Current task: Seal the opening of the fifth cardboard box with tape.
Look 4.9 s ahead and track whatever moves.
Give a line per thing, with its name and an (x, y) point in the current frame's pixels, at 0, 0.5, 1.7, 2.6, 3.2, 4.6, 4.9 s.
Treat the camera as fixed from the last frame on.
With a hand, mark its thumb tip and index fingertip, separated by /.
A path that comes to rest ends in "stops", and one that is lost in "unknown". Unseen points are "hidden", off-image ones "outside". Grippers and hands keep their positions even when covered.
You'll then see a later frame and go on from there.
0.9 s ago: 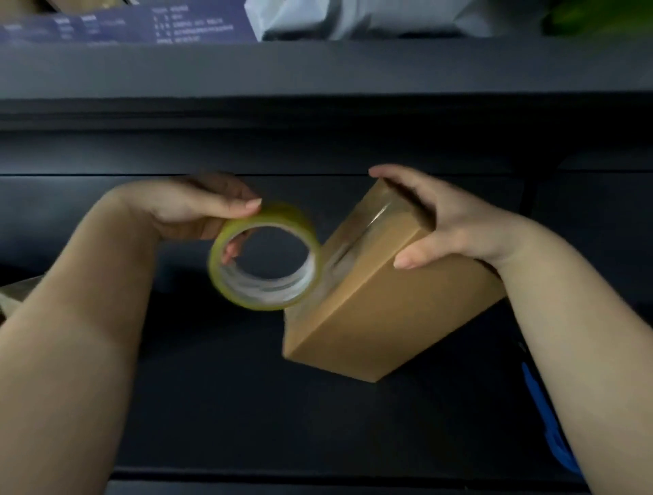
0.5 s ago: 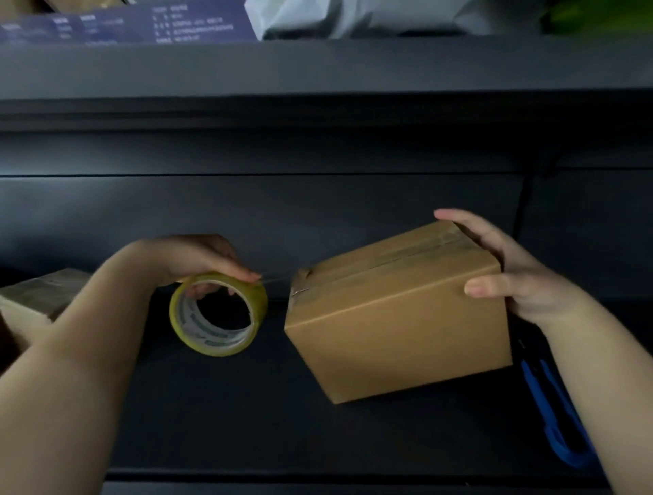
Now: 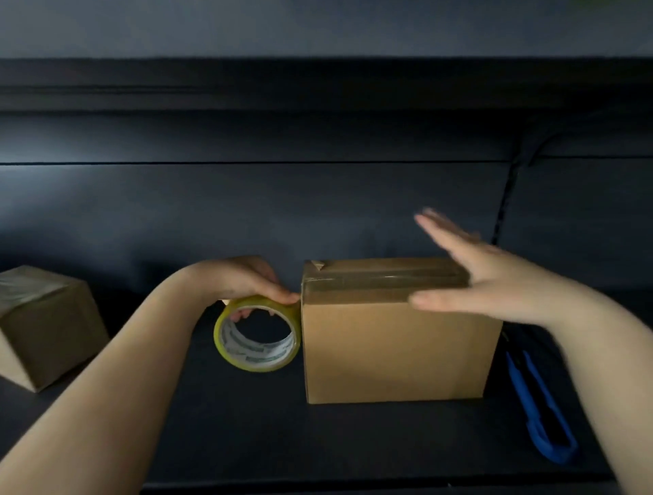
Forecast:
brown cardboard box: (396, 332) (400, 333) (380, 315) (403, 337) stops
yellow tape roll: (257, 333) (261, 337) (366, 381) (365, 380) (366, 376) (196, 348) (204, 352)
blue utility knife: (538, 400) (538, 400) (547, 374) (530, 351) (516, 405) (552, 401) (579, 411)
left hand: (310, 304)/(274, 315) (306, 300)/(290, 306) (370, 301)/(379, 316) (356, 305)/(363, 320) (359, 305)/(361, 319) (265, 315)/(265, 281) (344, 250)/(336, 228)
right hand: (418, 309)/(403, 212) (409, 298)/(390, 255) (510, 356)/(523, 332) (467, 325)/(432, 311) (451, 273)/(449, 253) (510, 393)/(508, 361) (492, 263)/(491, 242)

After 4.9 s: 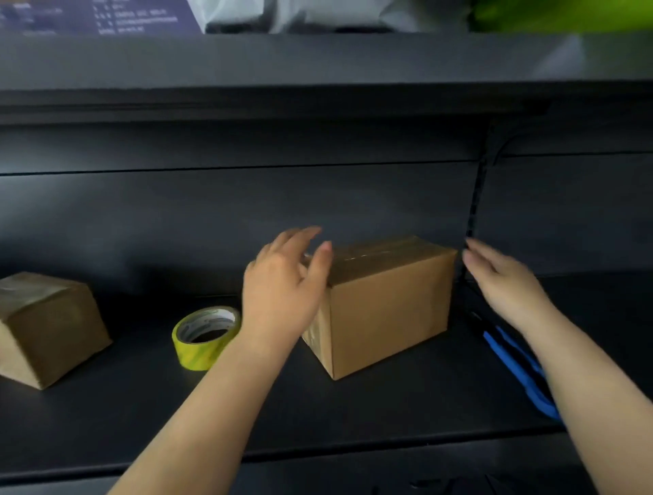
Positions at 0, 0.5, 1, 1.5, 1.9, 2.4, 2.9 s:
brown cardboard box: (380, 304) (368, 318) (367, 320) (363, 321) (361, 325) (363, 321) (362, 319)
left hand: (327, 240)/(320, 223) (357, 285)/(360, 271) (338, 303)/(325, 268) (290, 315)/(296, 293) (341, 258)/(344, 226) (338, 297)/(334, 261) (313, 334)/(296, 302)
right hand: (460, 250)/(461, 233) (343, 287)/(339, 250) (385, 305)/(383, 258) (482, 305)/(434, 318) (354, 262)/(349, 227) (384, 297)/(368, 260) (406, 335)/(403, 306)

